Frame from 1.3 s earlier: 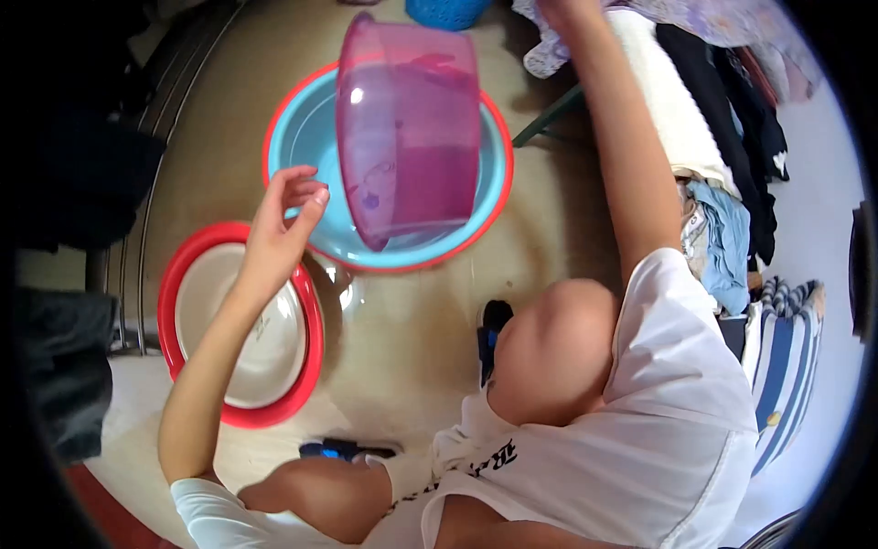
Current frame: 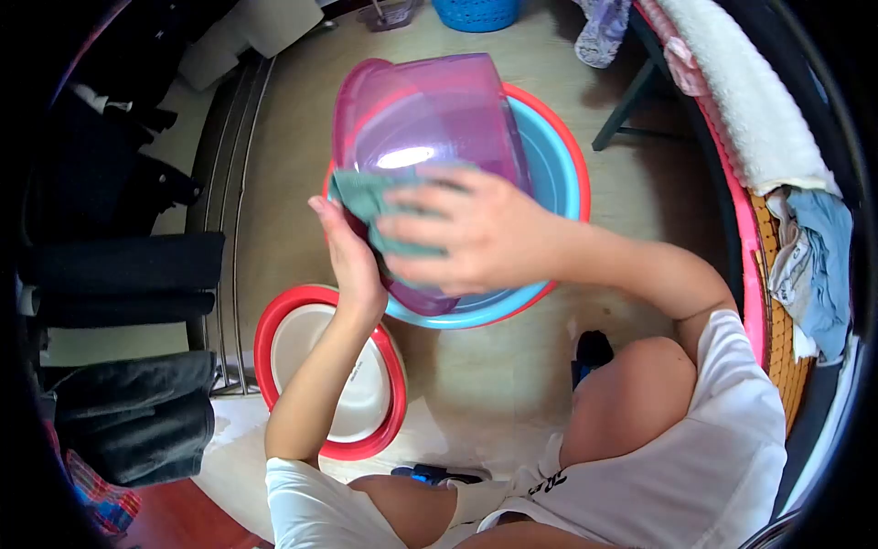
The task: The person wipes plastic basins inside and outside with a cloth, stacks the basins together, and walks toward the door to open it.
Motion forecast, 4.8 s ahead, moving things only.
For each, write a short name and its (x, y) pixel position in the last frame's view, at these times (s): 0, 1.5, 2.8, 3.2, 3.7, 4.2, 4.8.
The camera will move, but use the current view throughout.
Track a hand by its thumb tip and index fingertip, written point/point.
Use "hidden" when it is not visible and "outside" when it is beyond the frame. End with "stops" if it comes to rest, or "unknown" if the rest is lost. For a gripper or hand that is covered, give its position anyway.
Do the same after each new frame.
translucent purple plastic basin: (428, 144) (334, 165) (358, 133) (380, 145) (375, 165) (378, 190) (370, 222)
green cleaning cloth: (384, 213) (491, 51) (326, 196) (338, 221) (364, 192) (414, 174) (452, 192)
left hand: (310, 195)/(363, 168) (209, 250)/(232, 232) (258, 233)/(290, 197) (310, 235)/(327, 210) (315, 260)/(343, 245) (326, 283)/(344, 271) (327, 312)/(344, 304)
right hand: (437, 271)/(412, 258) (485, 41)/(466, 36) (358, 245)/(337, 242) (349, 268)/(338, 266) (355, 235)/(341, 228) (408, 208)/(392, 204) (468, 211)/(450, 209)

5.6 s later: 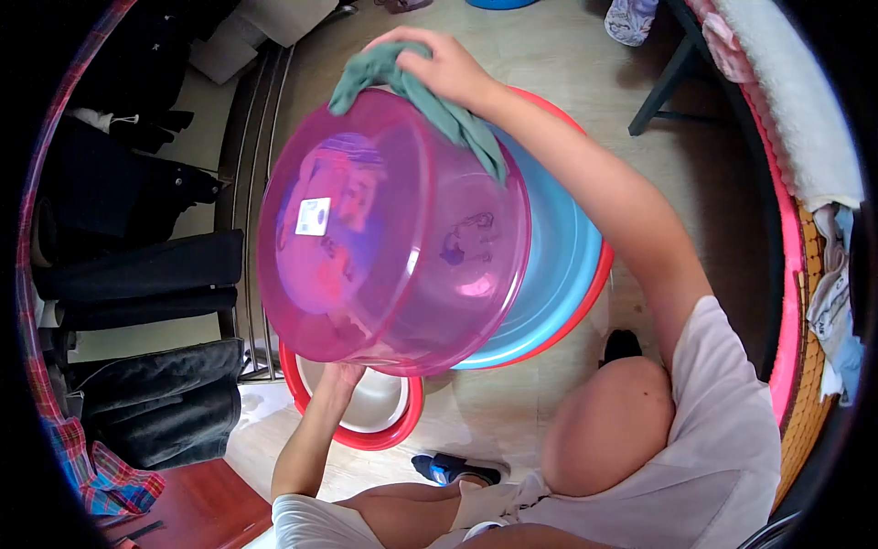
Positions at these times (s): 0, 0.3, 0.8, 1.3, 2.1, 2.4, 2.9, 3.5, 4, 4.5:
translucent purple plastic basin: (394, 231) (392, 230) (399, 238) (399, 232) (408, 226) (407, 229) (402, 226) (286, 270) (267, 369) (268, 416)
green cleaning cloth: (412, 93) (454, 30) (263, 182) (382, 224) (265, 313) (378, 305) (270, 241) (503, 181) (455, 263) (441, 262)
left hand: (334, 313)/(345, 307) (324, 317)/(337, 313) (316, 315)/(337, 314) (320, 314)/(344, 311) (328, 313)/(349, 298) (327, 314)/(351, 299) (306, 313)/(330, 293) (138, 335)/(147, 313) (137, 449)/(129, 427) (213, 459)/(197, 450)
right hand: (405, 58)/(374, 49) outside/(429, 4) (292, 108)/(274, 113) (450, 203)/(424, 198) (293, 302)/(271, 285) (429, 291)/(385, 284) (307, 224)/(289, 200) (495, 167)/(494, 145) (435, 247)/(432, 229) (270, 175)/(299, 265)

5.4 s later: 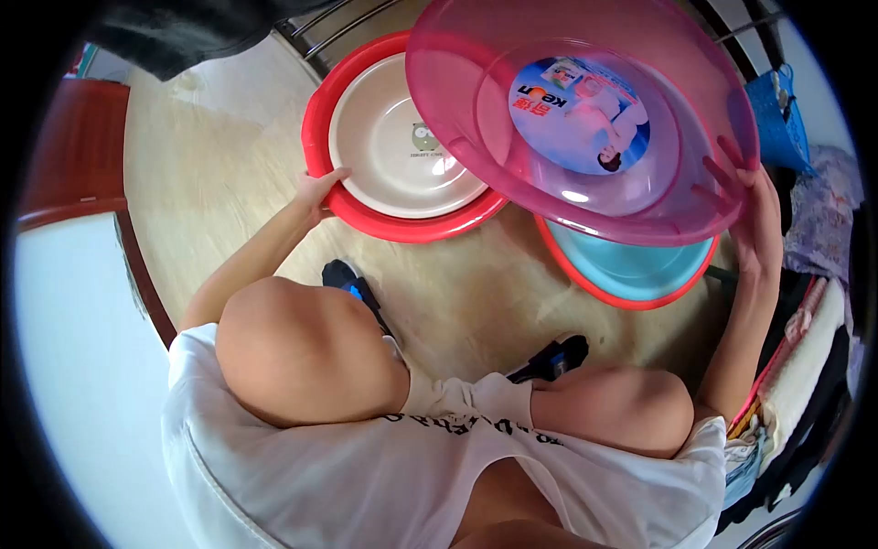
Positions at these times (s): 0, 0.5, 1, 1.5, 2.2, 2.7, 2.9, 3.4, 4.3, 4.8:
translucent purple plastic basin: (583, 117) (573, 120) (576, 97) (520, 153) hidden hidden hidden hidden hidden hidden
green cleaning cloth: (622, 183) (622, 183) (622, 183) (622, 183) (622, 183) (601, 180) (612, 186) (613, 154) (777, 459) hidden
nested stack of cream, red and green basins: (409, 140) (360, 175) (249, 162) (376, 119) (439, 157) (451, 164) (448, 164) (428, 170) (425, 178) (425, 178)
left hand: (350, 169)/(339, 169) (290, 205)/(287, 197) (204, 259)/(218, 249) (253, 178)/(264, 174) (338, 184)/(330, 179) (343, 193)/(328, 199) (336, 196)/(322, 211) (328, 200)/(310, 194) unknown
right hand: (740, 167)/(727, 136) (745, 170)/(729, 133) (718, 110)/(706, 81) (535, 94)/(543, 90) (640, 110)/(626, 109) (600, 199)/(600, 165) (622, 176)/(620, 164) (651, 157)/(642, 138) unknown

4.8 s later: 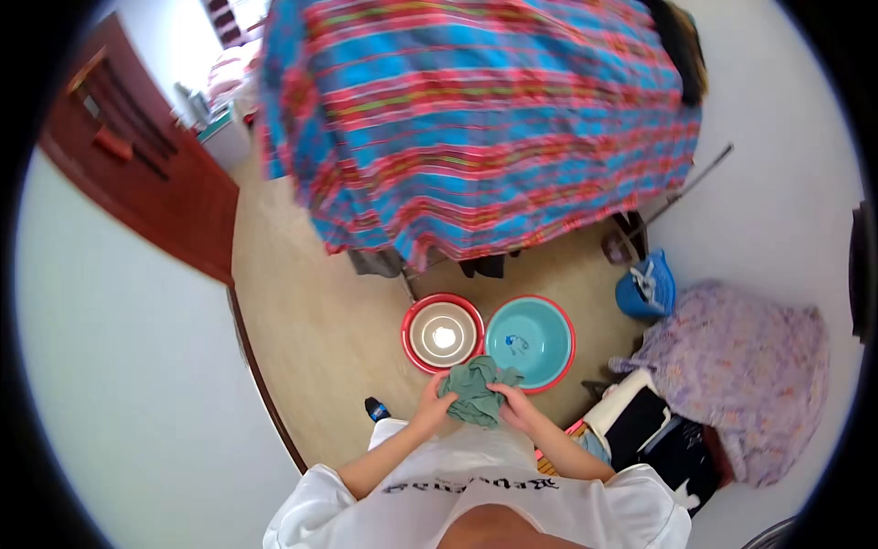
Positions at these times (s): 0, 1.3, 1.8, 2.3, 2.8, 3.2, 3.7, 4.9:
green cleaning cloth: (477, 388) (178, 176) (179, 129) (193, 95) (188, 95) (185, 93) (205, 85) (170, 117)
red-brown wooden door: (144, 151) (144, 151) (144, 151) (144, 151) (132, 142) (141, 145) (146, 124) (192, 139)
left hand: (457, 397)/(454, 375) (183, 187)/(190, 188) (182, 132)/(188, 132) (190, 102)/(197, 101) (183, 102)/(190, 100) (182, 100)/(186, 99) (199, 95)/(201, 98) (173, 127)/(170, 126)
right hand: (491, 386)/(485, 373) (182, 175)/(183, 170) (186, 130)/(190, 131) (194, 94)/(197, 97) (160, 93)/(158, 90) (164, 99)/(159, 99) (185, 82)/(178, 85) (159, 150)/(157, 152)

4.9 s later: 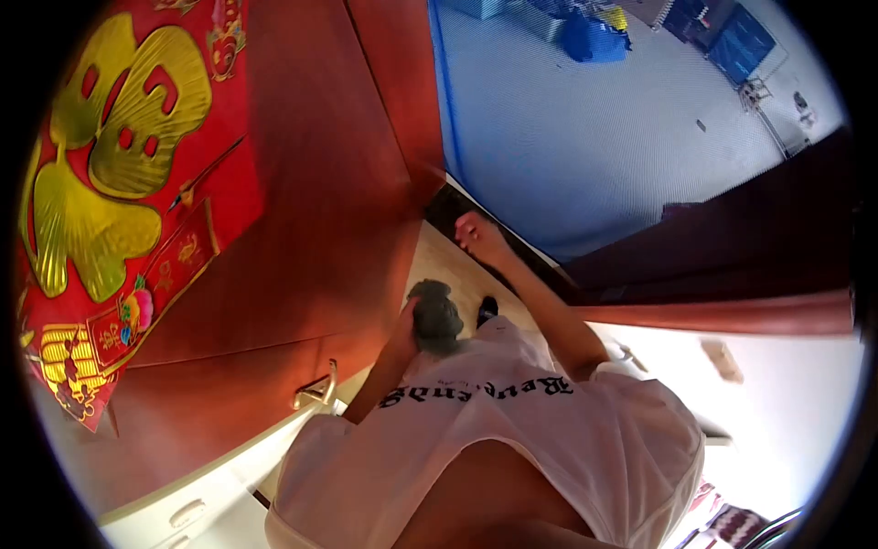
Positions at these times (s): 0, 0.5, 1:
green cleaning cloth: (435, 316) (470, 182) (478, 87)
blue mesh door curtain: (604, 130) (598, 91) (593, 34)
left hand: (417, 297)/(439, 298) (450, 169)/(471, 167) (463, 76)/(479, 77)
right hand: (461, 234)/(459, 227) (445, 72)/(443, 63) (437, 7)/(435, 5)

